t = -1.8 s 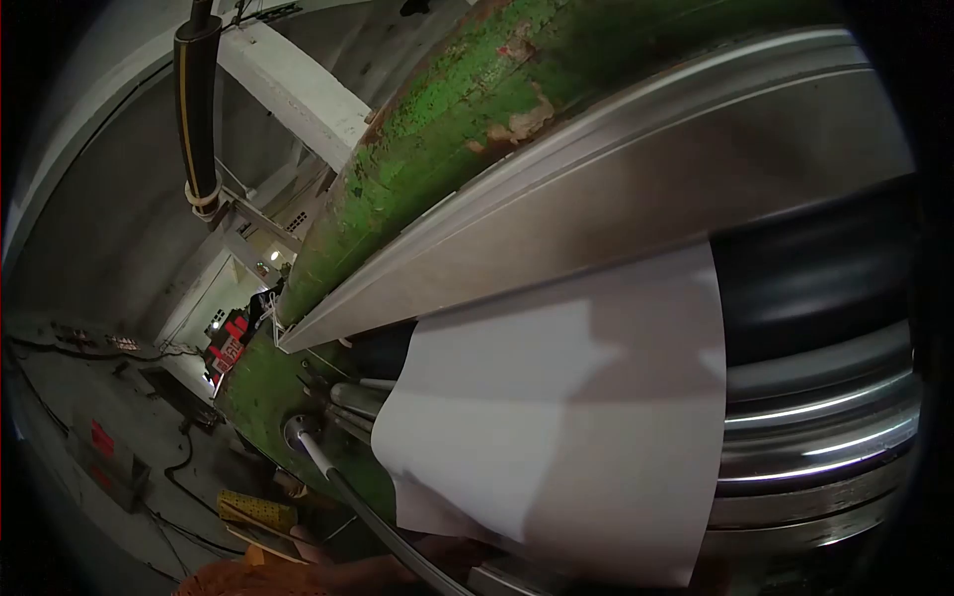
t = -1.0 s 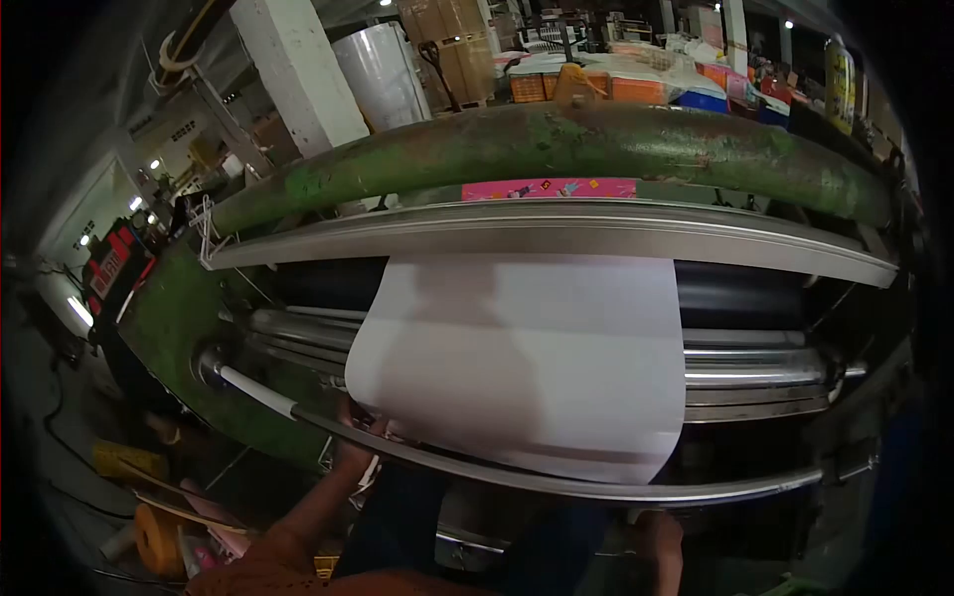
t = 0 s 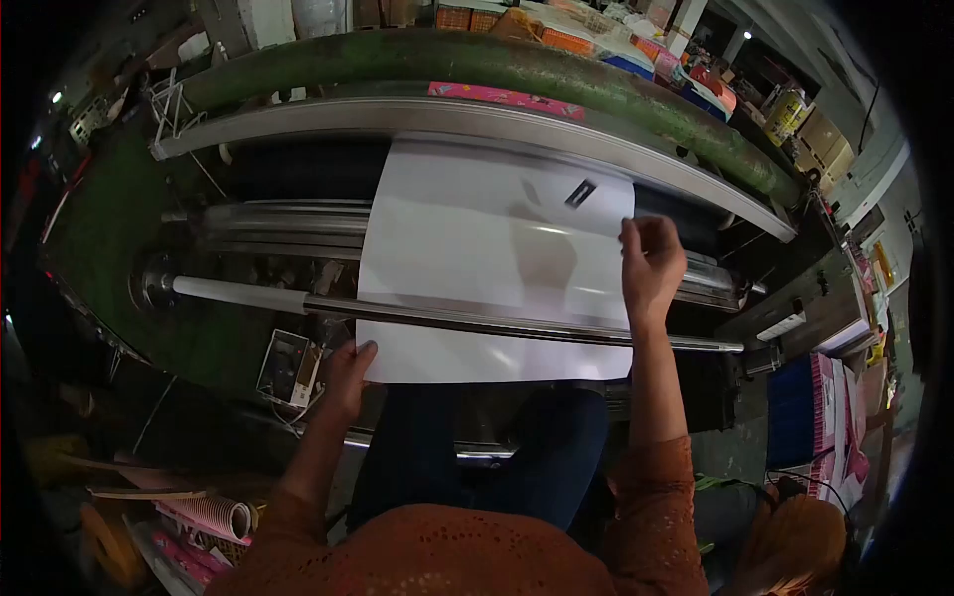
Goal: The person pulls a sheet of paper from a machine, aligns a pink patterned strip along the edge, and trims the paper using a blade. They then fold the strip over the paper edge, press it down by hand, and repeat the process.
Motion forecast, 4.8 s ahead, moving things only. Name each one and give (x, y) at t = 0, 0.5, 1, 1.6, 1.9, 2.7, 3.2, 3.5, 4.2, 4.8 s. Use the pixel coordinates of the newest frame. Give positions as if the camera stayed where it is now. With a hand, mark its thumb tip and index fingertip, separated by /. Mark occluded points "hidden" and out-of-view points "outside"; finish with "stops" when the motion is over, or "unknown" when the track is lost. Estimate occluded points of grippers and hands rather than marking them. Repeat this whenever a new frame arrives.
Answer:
small metal razor blade: (580, 194) (564, 199) (527, 185) hidden hidden hidden hidden hidden hidden hidden
pink patterned wrapping paper with white back: (499, 268) (490, 270) (490, 263) (488, 262) (489, 268) (492, 283) (501, 288) (502, 290) (511, 298) (533, 292)
left hand: (372, 343)/(380, 343) (361, 345)/(368, 343) (362, 349)/(371, 345) (360, 347)/(370, 345) (357, 343)/(366, 345) (449, 348)/(445, 321) (501, 338)/(484, 314) (502, 313)/(479, 312) (495, 295)/(480, 295) (499, 263)/(492, 220)
right hand: (625, 224)/(629, 224) (561, 207)/(582, 211) (532, 205)/(545, 198) (550, 371)/(559, 380) (619, 354)/(624, 347) (591, 312)/(597, 304) (532, 318)/(548, 320) (536, 310)/(551, 318) (536, 299)/(548, 304) (548, 330)/(566, 297)

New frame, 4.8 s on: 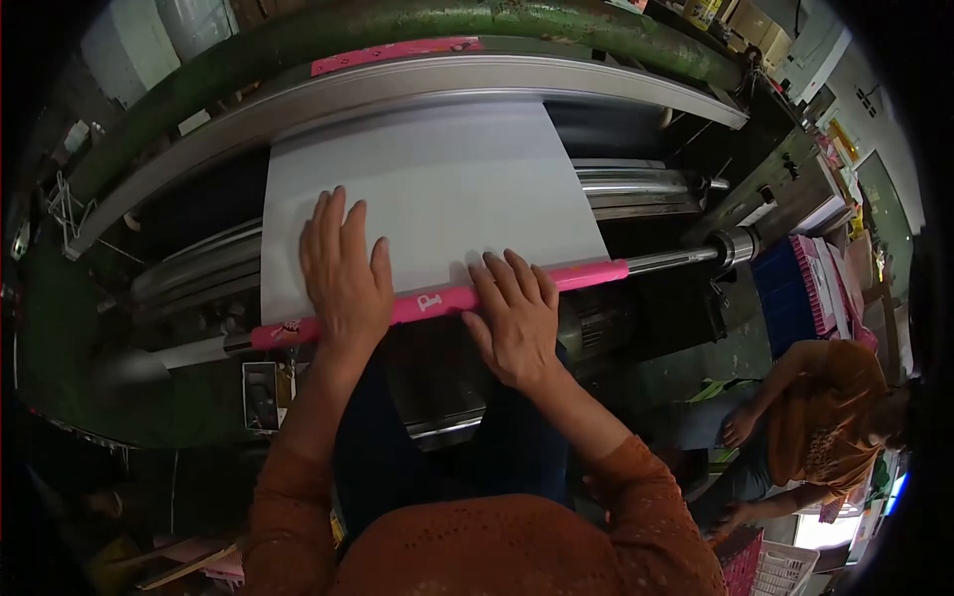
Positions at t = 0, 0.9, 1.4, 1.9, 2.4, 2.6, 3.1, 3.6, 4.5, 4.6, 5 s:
small metal razor blade: hidden (491, 0) (363, 279) hidden hidden hidden (286, 259) (396, 247) (634, 240) (665, 266) (733, 292)
pink patterned wrapping paper with white back: (440, 261) (407, 273) (407, 273) (407, 273) (407, 273) (407, 273) (407, 273) (377, 313) (655, 258) (705, 253) (742, 241)
left hand: (386, 243)/(361, 200) (323, 432)/(311, 416) (349, 402)/(350, 398) (395, 385)/(389, 381) (391, 385)/(381, 373) (387, 383)/(377, 374) (359, 372)/(341, 351) (338, 347)/(315, 318) (551, 292)/(551, 279) (625, 267)/(623, 266) (709, 259)/(710, 239)
right hand: (469, 299)/(478, 257) outside/(493, 8) (368, 319)/(364, 317) (476, 386)/(477, 377) (501, 390)/(504, 384) (499, 395)/(500, 389) (282, 261)/(283, 256) (273, 262)/(271, 257) (658, 255)/(664, 249) (684, 276)/(685, 276) (741, 294)/(739, 294)

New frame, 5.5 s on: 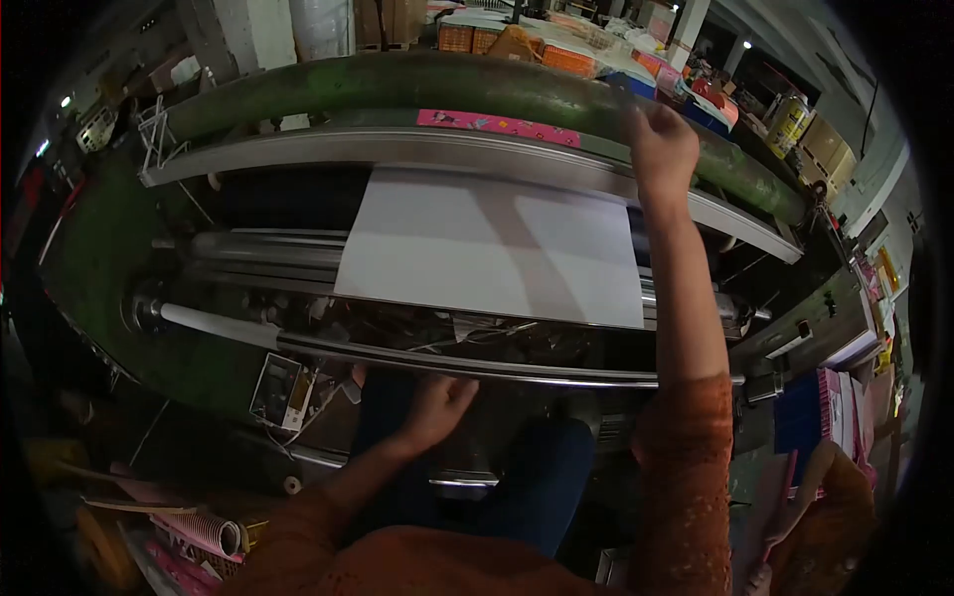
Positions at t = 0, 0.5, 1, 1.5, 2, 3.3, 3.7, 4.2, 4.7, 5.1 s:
pink patterned wrapping paper with white back: (762, 459) outside outside hidden hidden hidden hidden hidden hidden hidden
pink patterned wrapping paper with white back: (492, 250) (493, 269) (490, 288) (478, 290) (479, 318) (490, 332) (487, 350) (494, 347) (502, 336) (489, 338)
left hand: (475, 390)/(473, 380) (373, 324)/(372, 312) (365, 370)/(369, 368) (347, 366)/(352, 359) (454, 379)/(457, 356) (474, 347)/(451, 352) (471, 340)/(454, 335) (481, 352)/(478, 311) (515, 323)/(507, 275) (459, 437)/(457, 413)
right hand: (627, 108)/(634, 117) (611, 353)/(595, 347) (624, 390)/(619, 389) (613, 401)/(617, 393) (612, 364)/(615, 353) (514, 354)/(533, 359) (518, 340)/(532, 346) (544, 274)/(556, 244) (575, 281)/(599, 253) (583, 276)/(600, 249)

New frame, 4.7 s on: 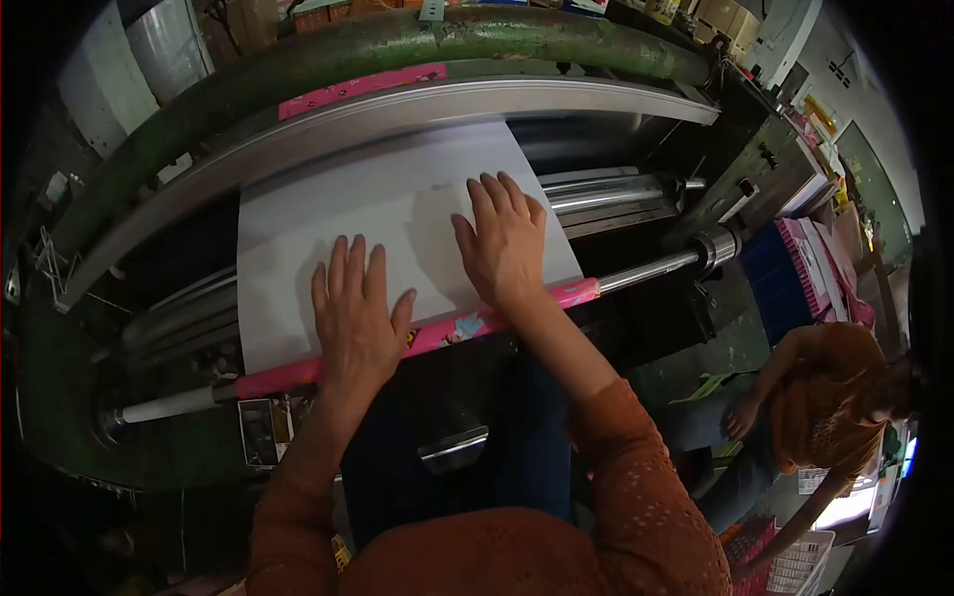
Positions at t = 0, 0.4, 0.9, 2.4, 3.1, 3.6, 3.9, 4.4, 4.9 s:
small metal razor blade: (432, 9) (432, 9) (422, 24) hidden (255, 309) (367, 322) (462, 330) (621, 341) (700, 301)
pink patterned wrapping paper with white back: (425, 298) (413, 305) (407, 291) (407, 291) (329, 360) (391, 348) (440, 342) (666, 278) (752, 485)
left hand: (409, 289)/(380, 245) (417, 417)/(404, 394) (392, 426)/(382, 412) (399, 417)/(390, 415) (323, 386)/(293, 364) (316, 388)/(297, 365) (304, 385)/(294, 358) (561, 306)/(555, 291) (667, 300)/(678, 273)
right hand: (457, 221)/(473, 181) (462, 212)/(470, 178) (410, 46)/(412, 59) (468, 420)/(469, 414) (256, 307)/(256, 304) (407, 268)/(408, 261) (614, 207)/(615, 203) (632, 331)/(640, 327) (705, 317)/(706, 315)

